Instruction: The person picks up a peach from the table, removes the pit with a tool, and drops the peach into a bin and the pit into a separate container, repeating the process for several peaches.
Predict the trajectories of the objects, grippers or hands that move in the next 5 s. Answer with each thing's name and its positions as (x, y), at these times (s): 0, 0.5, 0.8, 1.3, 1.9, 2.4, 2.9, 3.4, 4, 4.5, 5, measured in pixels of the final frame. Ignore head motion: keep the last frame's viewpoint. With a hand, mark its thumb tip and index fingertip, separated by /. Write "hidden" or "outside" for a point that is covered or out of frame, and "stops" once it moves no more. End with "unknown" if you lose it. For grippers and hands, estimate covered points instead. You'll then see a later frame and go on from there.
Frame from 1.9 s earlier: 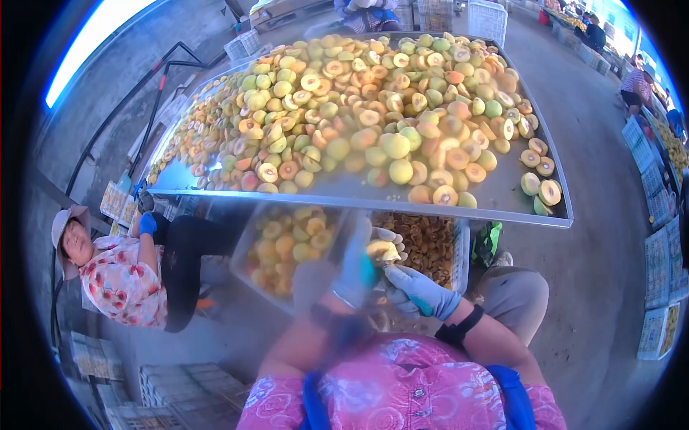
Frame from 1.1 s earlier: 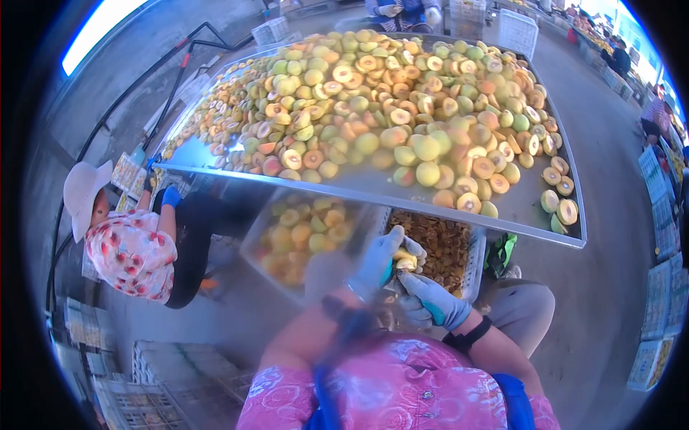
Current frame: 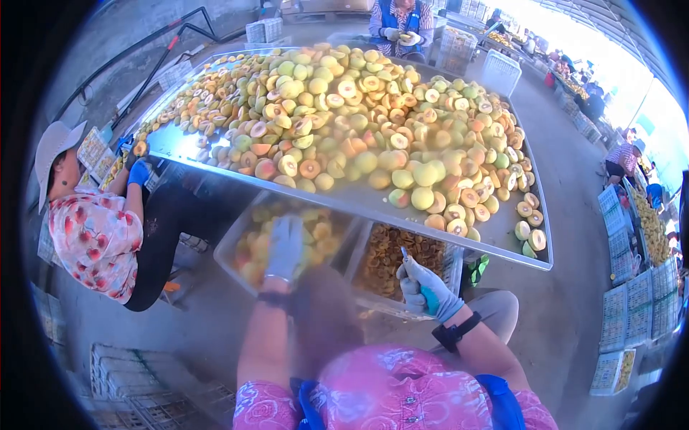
metal pitting tool: (405, 254) (443, 240) (456, 233) (463, 243) (466, 246) (448, 254) (439, 258) (432, 270) (421, 283) (410, 272) (412, 269)
yellow-green peach half: (425, 174) (425, 174) (430, 172) (424, 208) (435, 236) (426, 242) (428, 249) (418, 260) (418, 270) hidden hidden
left hand: (292, 226)/(295, 223) (402, 197)/(394, 174) (443, 185)/(434, 164) (436, 208)/(434, 196) (434, 242)/(442, 229) (425, 234)/(437, 232) (432, 237)/(440, 236) (414, 230)/(431, 245) (422, 242)/(428, 268) (321, 219)/(325, 215) (352, 210)/(348, 196)
right hand: (412, 257)/(399, 271) (447, 246)/(434, 259) (462, 242)/(448, 249) (469, 250)/(453, 255) (467, 249)/(455, 247) (445, 264)/(438, 260) (437, 270)/(431, 268) (440, 272)/(428, 284) (428, 280)/(417, 294) (425, 279)/(408, 289) (422, 276)/(405, 272)

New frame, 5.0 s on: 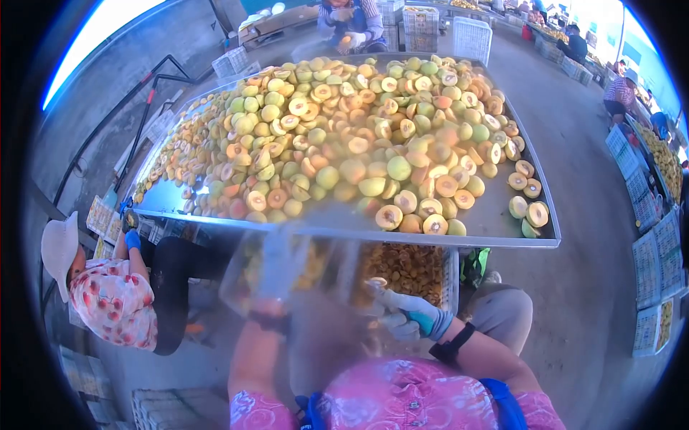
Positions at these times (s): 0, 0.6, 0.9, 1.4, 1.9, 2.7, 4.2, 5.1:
metal pitting tool: (376, 287) (403, 276) (414, 263) (417, 266) (414, 277) (406, 289) (396, 304) (385, 281)
yellow peach half: (389, 217) (388, 218) (388, 229) (404, 261) (405, 267) (400, 276) (397, 292) (287, 267)
left hand: (305, 238)/(298, 225) (396, 224)/(385, 205) (391, 222)/(391, 212) (392, 246)/(404, 242) (393, 245)/(407, 252) (379, 248)/(398, 261) (393, 259)/(406, 281) (268, 257)/(281, 255)
right hand: (386, 293)/(370, 291) (415, 280)/(399, 299) (422, 276)/(409, 288) (418, 273)/(413, 276) (407, 290)/(409, 281) (407, 292)/(401, 301) (398, 304)/(386, 315) (390, 285)/(384, 301)

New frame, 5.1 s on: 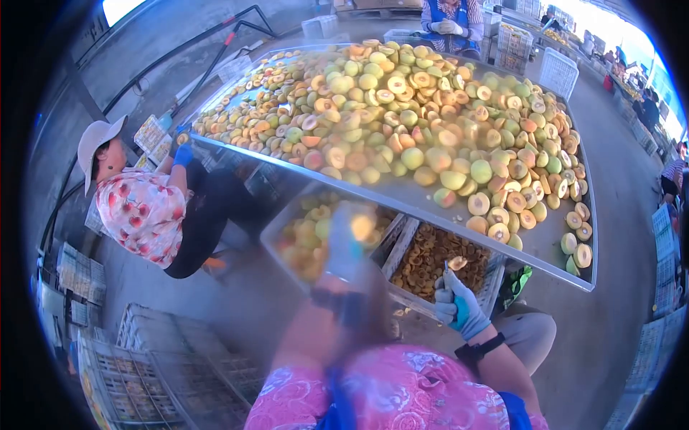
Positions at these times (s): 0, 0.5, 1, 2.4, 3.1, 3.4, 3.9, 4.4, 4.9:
metal pitting tool: (447, 268) (446, 267) (478, 267) (509, 260) (480, 260) (478, 264) (469, 277) (451, 285) (439, 276)
orange peach half: (477, 225) (477, 225) (479, 225) hidden (464, 245) (469, 251) (462, 265) (436, 256) hidden
peach pit: hidden hidden hidden hidden hidden hidden hidden (451, 278) (440, 268)
left hand: (346, 211)/(359, 212) (322, 222)/(315, 208) (487, 231)/(477, 204) (478, 220)/(467, 201) (465, 235)/(478, 232) (475, 244)/(484, 237) (469, 236)/(479, 258) (430, 228)/(447, 241) (335, 210)/(333, 201)
right hand: (450, 273)/(439, 287) (450, 272)/(442, 284) (482, 267)/(468, 275) (509, 271)/(493, 276) (480, 268)/(472, 258) (476, 270)/(468, 264) (468, 286)/(453, 282) (464, 286)/(449, 305) (448, 277)/(436, 294)

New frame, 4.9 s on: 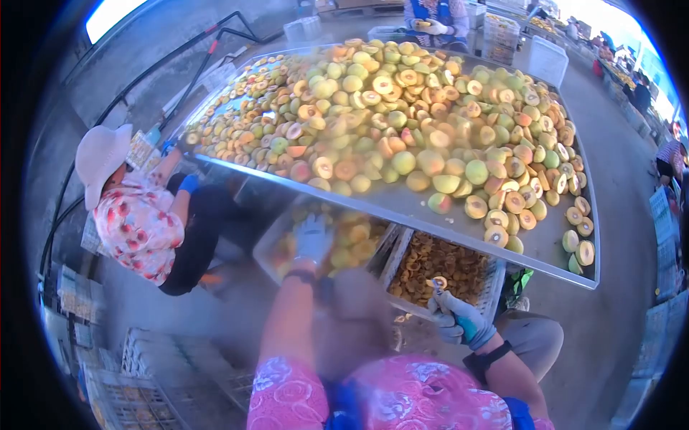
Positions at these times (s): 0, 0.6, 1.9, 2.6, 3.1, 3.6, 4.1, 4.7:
metal pitting tool: (438, 290) (453, 283) (484, 273) (465, 290) (442, 301) (430, 289) (442, 283) (463, 279)
green and red peach half: (439, 202) (439, 202) (467, 263) (460, 277) (430, 268) hidden hidden hidden
pale yellow peach half: (446, 183) (446, 183) (446, 183) (446, 183) (446, 183) (446, 183) (446, 183) (448, 209)
peach pit: (438, 283) (450, 274) hidden hidden hidden hidden hidden hidden
left hand: (327, 223)/(324, 214) (436, 209)/(426, 189) (474, 262)/(480, 248) (463, 247)/(474, 270) (407, 236)/(436, 254) (328, 230)/(322, 215) (419, 193)/(414, 173) (456, 217)/(450, 195)
right hand: (447, 291)/(436, 309) (444, 300)/(443, 302) (479, 283)/(468, 283) (469, 294)/(451, 298) (459, 296)/(445, 317) (445, 290)/(429, 312) (457, 286)/(440, 305) (473, 292)/(457, 303)

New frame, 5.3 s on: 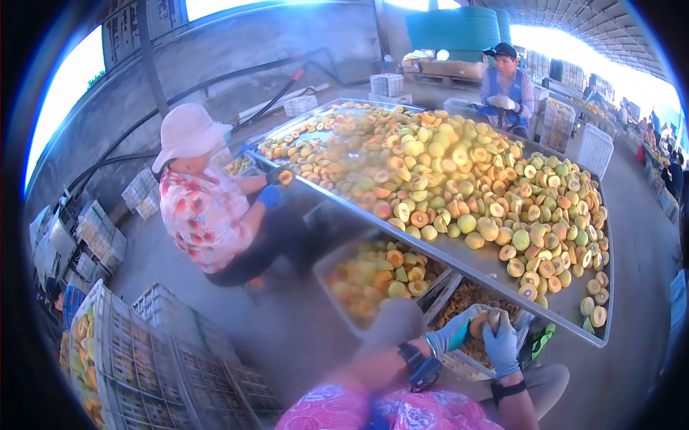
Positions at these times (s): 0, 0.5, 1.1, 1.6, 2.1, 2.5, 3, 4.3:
metal pitting tool: (493, 319) (475, 319) (483, 316) (465, 318) (464, 319) (456, 318) (452, 306) (425, 302)
pale yellow peach half: (480, 325) (465, 325) (453, 302) (456, 308) (460, 308) (452, 306) (391, 265) (405, 284)
left hand: (481, 315)/(493, 312) (465, 322)/(475, 315) (447, 294)/(457, 290) (449, 297)/(462, 294) (455, 296)/(465, 294) (448, 295)/(455, 294) (383, 263)/(388, 256) (410, 288)/(407, 271)
right hand: (487, 325)/(493, 315) (469, 324)/(475, 316) (472, 323)/(480, 318) (461, 323)/(461, 317) (460, 324)/(451, 324) (452, 320)/(442, 327) (451, 308)/(444, 316) (423, 309)/(422, 307)

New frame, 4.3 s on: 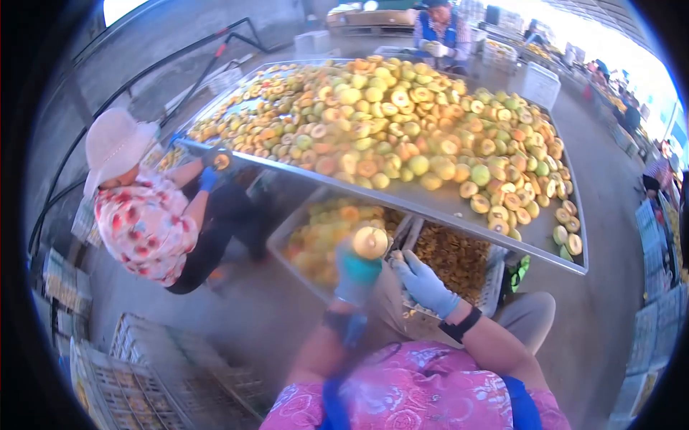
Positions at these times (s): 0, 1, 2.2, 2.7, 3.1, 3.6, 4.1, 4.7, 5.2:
metal pitting tool: (397, 257) (424, 265) (429, 279) (437, 284) (437, 281) (447, 267) (458, 250) (478, 246) (510, 244)
pale yellow peach half: (369, 242) (419, 252) (434, 265) (439, 271) (437, 271) (440, 254) hidden hidden hidden
left hand: (377, 245)/(370, 227) (401, 225)/(423, 236) (432, 237)/(442, 255) (442, 242)/(449, 265) (432, 240)/(449, 260) (427, 230)/(445, 238) (345, 207)/(342, 200) (429, 198)/(426, 189) (492, 209)/(475, 190)
right hand: (397, 265)/(395, 263) (421, 267)/(415, 265) (430, 286)/(416, 298) (436, 290)/(437, 303) (444, 284)/(436, 298) (454, 272)/(445, 288) (463, 255)/(458, 269) (483, 252)/(475, 265) (512, 254)/(502, 263)

